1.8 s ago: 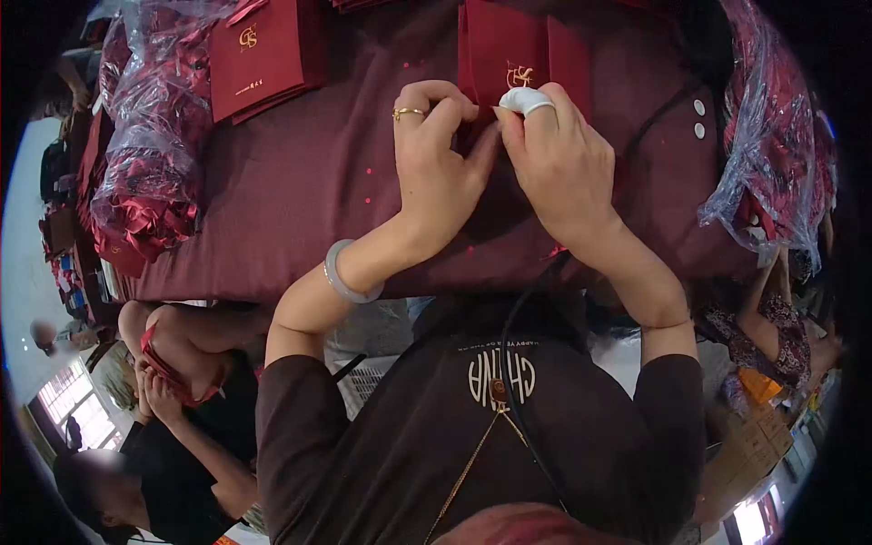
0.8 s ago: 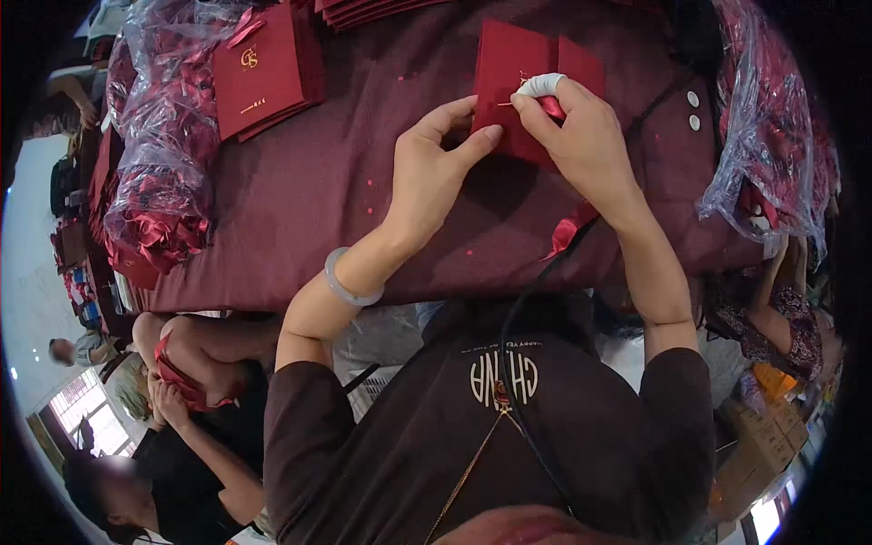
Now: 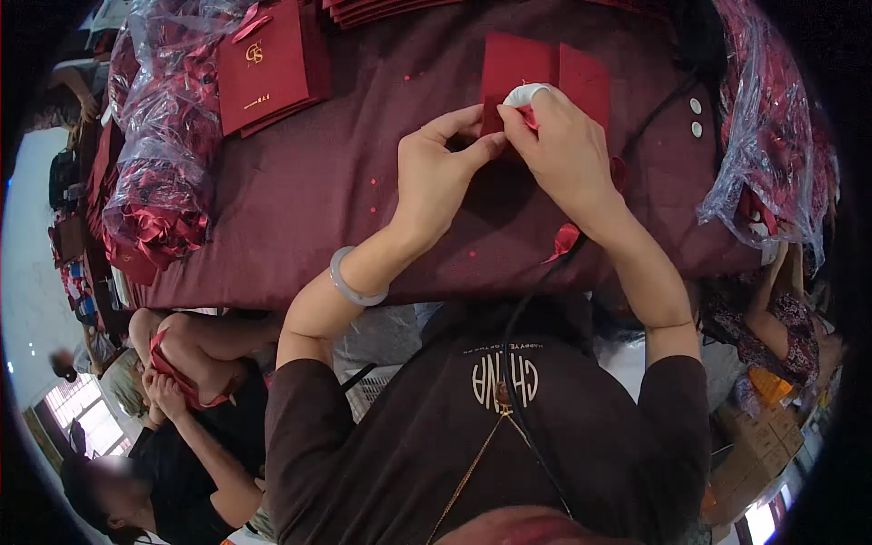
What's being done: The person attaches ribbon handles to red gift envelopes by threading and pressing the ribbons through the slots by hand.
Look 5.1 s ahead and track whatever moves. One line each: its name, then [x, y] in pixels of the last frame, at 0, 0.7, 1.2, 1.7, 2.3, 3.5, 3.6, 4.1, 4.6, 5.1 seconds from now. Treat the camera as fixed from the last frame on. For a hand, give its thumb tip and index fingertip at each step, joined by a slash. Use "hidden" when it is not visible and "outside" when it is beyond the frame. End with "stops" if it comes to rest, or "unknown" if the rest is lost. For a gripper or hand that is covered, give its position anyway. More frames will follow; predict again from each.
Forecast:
red paper gift bag with gold logo: [548, 87] [544, 87] [551, 103] [548, 128] [573, 171] [560, 157] [566, 157] [506, 139] stops
red satin ribbon: [616, 172] [567, 236] [583, 128] [570, 140] [572, 188] [547, 168] [557, 187] [512, 166] [506, 176] [509, 157]
left hand: [496, 140]/[484, 109] [496, 135]/[484, 105] [479, 129]/[499, 108] [493, 156]/[501, 141] [508, 159]/[514, 145] [512, 140]/[506, 114] [519, 156]/[515, 120] [458, 134]/[444, 99] [451, 140]/[436, 115] [429, 87]/[423, 77]
right hand: [504, 113]/[524, 114] [516, 115]/[519, 105] [574, 67]/[556, 56] [545, 80]/[553, 44] [532, 119]/[510, 85] [571, 187]/[575, 157] [585, 211]/[580, 180] [625, 159]/[607, 139] [562, 276]/[560, 243] [601, 99]/[610, 70]

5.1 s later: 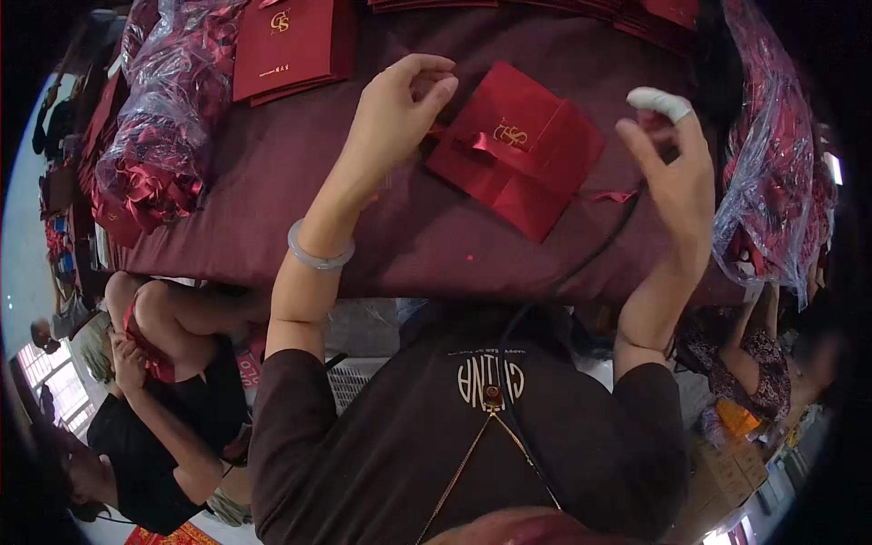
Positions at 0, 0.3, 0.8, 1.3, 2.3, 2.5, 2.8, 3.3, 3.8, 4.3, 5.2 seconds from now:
red paper gift bag with gold logo: [515, 150] [525, 155] [512, 162] [507, 160] [528, 152] [524, 152] [522, 164] [532, 174] [532, 173] [526, 179] [517, 174]
red satin ribbon: [525, 166] [541, 179] [551, 162] [525, 166] [561, 161] [558, 164] [541, 174] [547, 185] [521, 186] [517, 183] [512, 177]
left hand: [456, 85]/[450, 74] [508, 119]/[473, 85] [499, 119]/[477, 91] [492, 112]/[481, 86] [480, 104]/[480, 90] [479, 106]/[482, 95] [492, 115]/[495, 105] [501, 126]/[507, 115] [500, 130]/[504, 120] [504, 128]/[505, 115] [504, 124]/[500, 104]
right hand: [623, 126]/[635, 101] [616, 202]/[631, 165] [686, 140]/[676, 123] [574, 157]/[607, 211] [650, 95]/[611, 84] [646, 93]/[605, 85] [561, 129]/[549, 124] [574, 124]/[559, 109] [556, 124]/[557, 109] [539, 126]/[547, 121] [512, 121]/[524, 104]

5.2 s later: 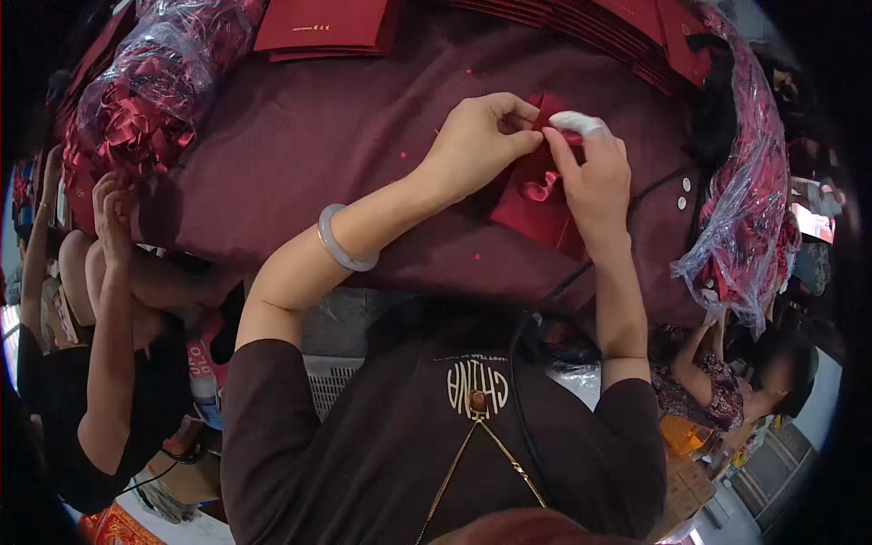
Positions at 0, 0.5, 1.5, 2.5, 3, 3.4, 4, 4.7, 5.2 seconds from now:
red paper gift bag with gold logo: [542, 184] [547, 178] [607, 164] [580, 132] [638, 131] [591, 129] [563, 78] [578, 99] [566, 72]
red satin ribbon: [542, 185] [554, 196] [601, 143] [604, 112] [609, 152] [566, 155] [569, 71] [590, 102] [578, 96]
left hand: [539, 137]/[534, 117] [540, 135]/[548, 117] [537, 156]/[538, 141] [546, 147]/[540, 139] [531, 202]/[528, 194] [545, 146]/[564, 88] [500, 102]/[545, 63] [495, 108]/[560, 89] [520, 87]/[544, 53]
right hand: [548, 136]/[561, 123] [572, 137]/[586, 114] [541, 225]/[513, 197] [575, 156]/[590, 131] [641, 138]/[682, 123] [584, 151]/[609, 128] [616, 143]/[691, 124] [616, 149]/[650, 101] [600, 174]/[627, 109]

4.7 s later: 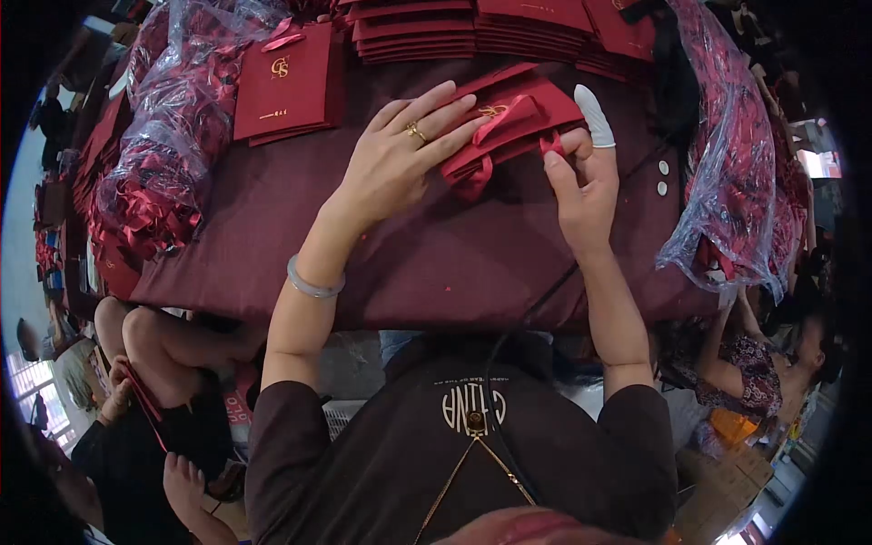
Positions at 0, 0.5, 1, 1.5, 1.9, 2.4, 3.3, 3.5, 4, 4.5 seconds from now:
red paper gift bag with gold logo: [501, 120] [468, 103] [427, 91] [421, 79] [437, 86] [467, 98] [510, 208] [493, 202] [499, 201] [491, 216]
red satin ribbon: [511, 120] [488, 121] [504, 128] [489, 119] [499, 146] [511, 203] [507, 114] [499, 118] [475, 116] [455, 124]
left hand: [431, 152]/[478, 117] [431, 132]/[440, 93] [404, 118]/[428, 88] [386, 108]/[418, 77] [391, 111]/[421, 82] [428, 133]/[436, 97] [477, 188]/[488, 148] [478, 205]/[478, 147] [475, 190]/[457, 157] [459, 210]/[436, 182]
right hand: [548, 157]/[572, 96] [535, 187]/[546, 114] [500, 173]/[520, 111] [508, 185]/[484, 163] [509, 225]/[480, 191] [532, 283]/[496, 254] [527, 174]/[540, 162] [580, 237]/[605, 239] [736, 266]/[751, 262] [713, 149]/[729, 130]

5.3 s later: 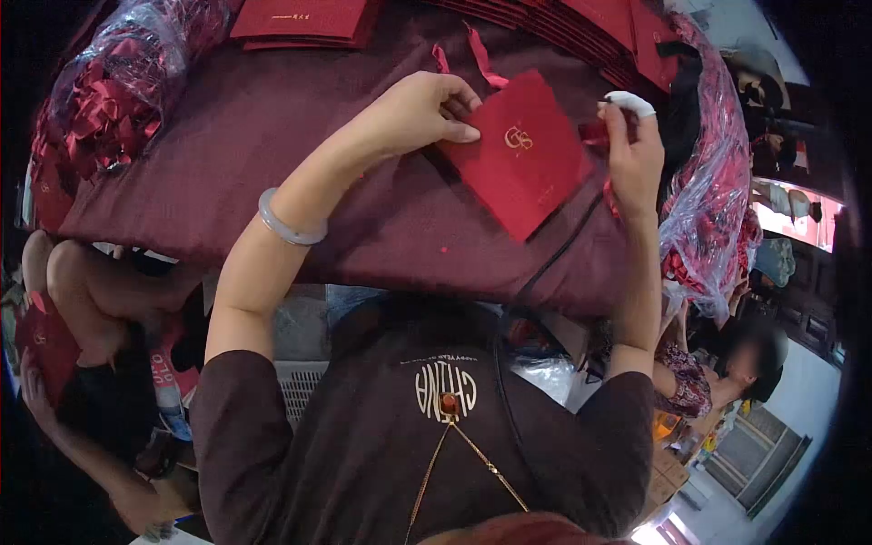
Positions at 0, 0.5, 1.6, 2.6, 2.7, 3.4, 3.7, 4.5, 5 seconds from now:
red satin ribbon: [597, 139] [600, 172] [575, 172] [571, 155] stops
left hand: [470, 137]/[476, 114] [466, 141]/[480, 112] [471, 129]/[476, 111] [478, 123]/[470, 123] [478, 125]/[470, 125] [475, 123]/[471, 122] [479, 123]/[474, 124] stops
right hand: [608, 108]/[608, 99] [515, 130]/[519, 119] [509, 149]/[520, 133] [676, 189]/[682, 180] [718, 232]/[728, 223] [672, 324]/[671, 322] [673, 315]/[671, 312] [681, 327]/[677, 325] [697, 316]/[693, 317]

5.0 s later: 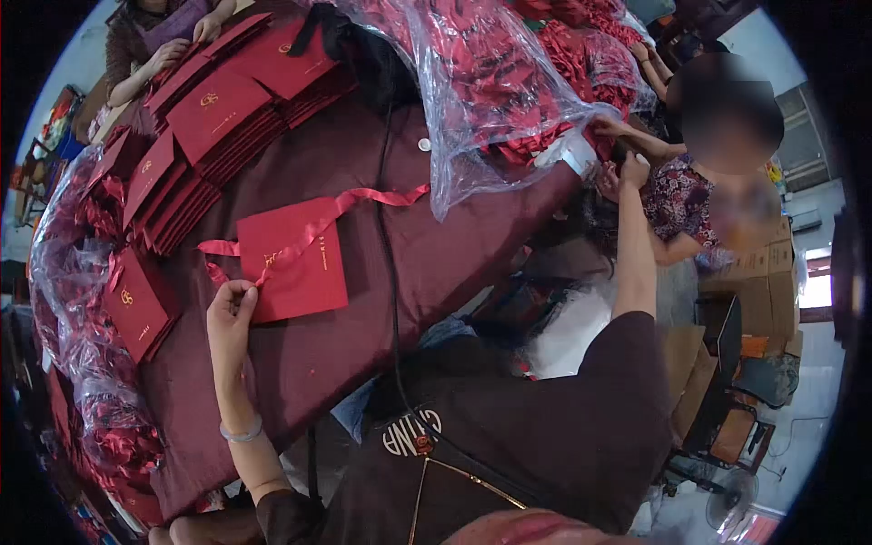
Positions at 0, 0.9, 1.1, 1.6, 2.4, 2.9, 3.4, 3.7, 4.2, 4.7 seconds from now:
red satin ribbon: [327, 218] [334, 218] [331, 220] [318, 232] [304, 250] [316, 248] [322, 250] [322, 255] stops
left hand: [250, 288]/[252, 288] [251, 297]/[247, 293] [250, 297]/[246, 292] [260, 308]/[230, 273] [265, 308]/[245, 284] [256, 312]/[246, 279] [257, 313]/[249, 277] [256, 313]/[249, 278] [263, 318]/[249, 278] [258, 312]/[250, 285]
right hand: [631, 139]/[631, 143] [252, 307]/[249, 290] [256, 301]/[252, 285] [261, 272]/[263, 261] [252, 281]/[246, 273] [256, 275]/[256, 267] [262, 285]/[263, 275] [262, 290]/[263, 281] [264, 296]/[269, 287] [259, 290]/[265, 281]

